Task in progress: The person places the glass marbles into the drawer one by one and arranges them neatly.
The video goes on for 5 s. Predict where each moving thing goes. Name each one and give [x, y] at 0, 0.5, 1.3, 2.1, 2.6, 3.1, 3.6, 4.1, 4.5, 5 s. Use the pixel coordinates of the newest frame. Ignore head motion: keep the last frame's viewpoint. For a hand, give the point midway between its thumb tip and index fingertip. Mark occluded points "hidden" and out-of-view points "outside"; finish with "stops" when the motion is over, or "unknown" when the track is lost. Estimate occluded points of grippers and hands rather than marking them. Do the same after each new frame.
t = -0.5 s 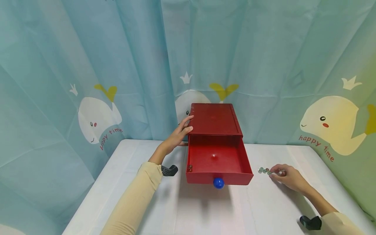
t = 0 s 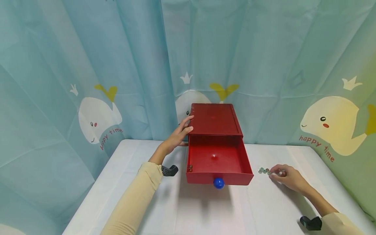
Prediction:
green glass marble: [269, 174] [269, 174] [271, 171] [272, 151] [272, 135] [271, 124] [264, 121] [242, 121] [222, 123] [204, 129]
right hand: [271, 176] [271, 176] [273, 173] [274, 154] [274, 139] [273, 127] [266, 124] [244, 124] [226, 125] [207, 130]

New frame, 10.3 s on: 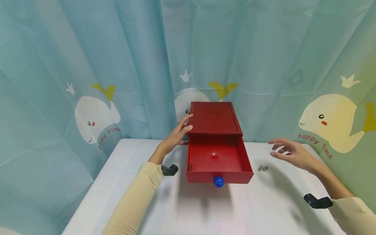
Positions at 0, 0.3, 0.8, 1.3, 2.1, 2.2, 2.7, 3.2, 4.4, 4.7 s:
red-swirled glass marble: [267, 168] [267, 168] [267, 168] [267, 168] [267, 167] [267, 168] [266, 168] [266, 168] [269, 162] [270, 157]
right hand: [271, 150] [269, 155] [269, 163] [267, 169] [266, 170] [266, 170] [266, 170] [266, 171] [269, 165] [271, 160]

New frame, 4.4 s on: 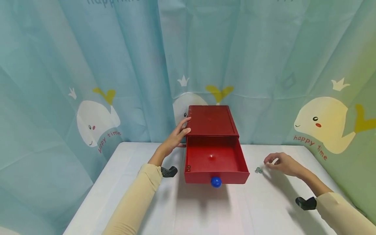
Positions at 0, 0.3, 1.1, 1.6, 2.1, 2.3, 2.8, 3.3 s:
red-swirled glass marble: [266, 163] [266, 158] [270, 141] [274, 125] [275, 119] [273, 119] [262, 116] [242, 116]
right hand: [266, 166] [267, 161] [271, 144] [276, 129] [277, 122] [275, 122] [265, 120] [243, 119]

